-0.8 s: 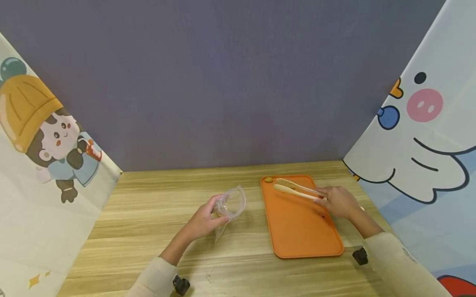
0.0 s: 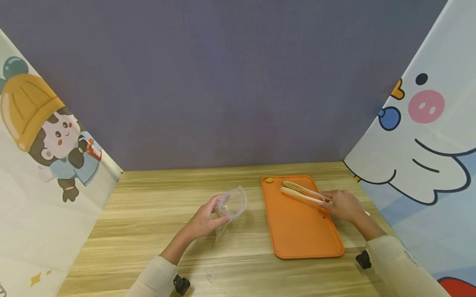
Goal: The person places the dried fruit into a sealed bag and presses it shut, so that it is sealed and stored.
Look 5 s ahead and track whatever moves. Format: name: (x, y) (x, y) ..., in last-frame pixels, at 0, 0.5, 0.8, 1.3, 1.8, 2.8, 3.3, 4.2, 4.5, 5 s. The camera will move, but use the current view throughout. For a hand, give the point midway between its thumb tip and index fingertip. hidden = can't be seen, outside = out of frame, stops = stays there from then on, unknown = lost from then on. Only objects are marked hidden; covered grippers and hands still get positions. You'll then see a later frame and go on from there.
cream-yellow tongs: (308, 194) (308, 195) (309, 195) (308, 193) (307, 191) (303, 190) (295, 191) (283, 194) (278, 195) (277, 193)
yellow dried fruit piece: hidden hidden hidden hidden hidden hidden hidden (251, 190) (245, 192) (231, 209)
right hand: (323, 200) (324, 202) (324, 201) (325, 200) (324, 199) (322, 198) (314, 199) (302, 201) (297, 202) (294, 200)

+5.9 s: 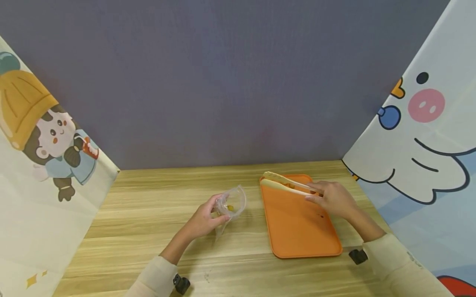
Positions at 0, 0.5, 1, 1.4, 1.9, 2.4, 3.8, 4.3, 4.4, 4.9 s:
cream-yellow tongs: (292, 184) (298, 185) (303, 185) (309, 186) (312, 188) (313, 191) (309, 187) (306, 186) (304, 187) (298, 188)
right hand: (310, 193) (316, 194) (320, 194) (325, 195) (327, 197) (329, 199) (325, 196) (322, 196) (321, 195) (317, 196)

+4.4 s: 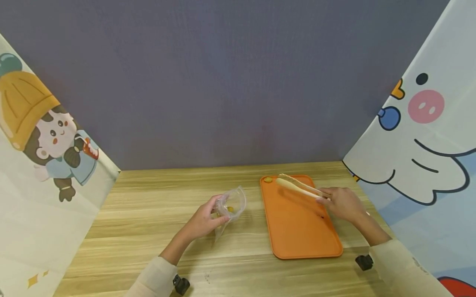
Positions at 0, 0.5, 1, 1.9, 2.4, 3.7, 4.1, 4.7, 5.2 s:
cream-yellow tongs: (304, 187) (299, 189) (292, 191) (280, 196) (273, 197) (299, 183) (300, 183) (304, 175) (307, 177)
yellow dried fruit piece: hidden hidden hidden (247, 191) (233, 207) hidden hidden hidden hidden
right hand: (321, 196) (317, 197) (312, 200) (299, 204) (291, 204) (315, 193) (317, 193) (320, 184) (321, 185)

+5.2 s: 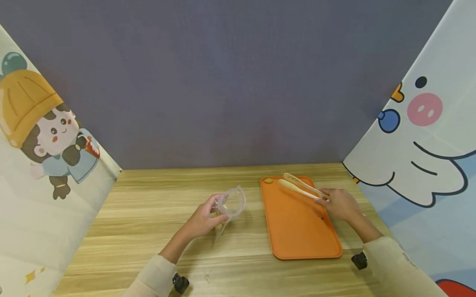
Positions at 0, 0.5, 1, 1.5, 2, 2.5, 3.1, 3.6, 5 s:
cream-yellow tongs: (306, 187) (307, 190) (307, 191) (307, 190) (307, 188) (305, 188) (299, 187) (289, 187) (275, 194)
right hand: (320, 197) (321, 198) (321, 198) (322, 197) (322, 196) (321, 197) (316, 196) (309, 197) (293, 201)

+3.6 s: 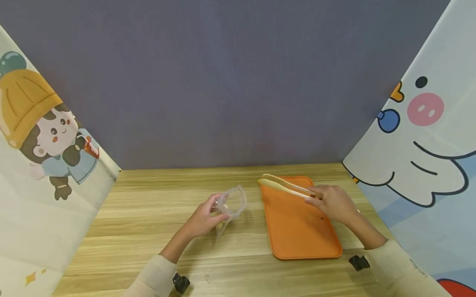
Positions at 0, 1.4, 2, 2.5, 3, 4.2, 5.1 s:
cream-yellow tongs: (289, 187) (275, 194) (284, 187) (291, 183) stops
right hand: (309, 197) (293, 201) (301, 196) (305, 193) stops

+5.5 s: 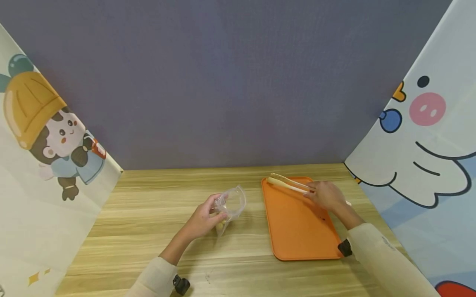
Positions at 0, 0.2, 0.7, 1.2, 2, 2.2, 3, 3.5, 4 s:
cream-yellow tongs: (294, 185) (294, 186) (294, 187) (292, 190) (285, 194) (282, 193) (275, 197) (275, 197) (283, 191)
yellow dried fruit piece: hidden hidden hidden hidden (254, 188) (250, 189) (243, 194) (234, 208) (234, 208)
right hand: (308, 191) (309, 192) (309, 194) (309, 198) (305, 202) (303, 202) (295, 204) (294, 204) (301, 200)

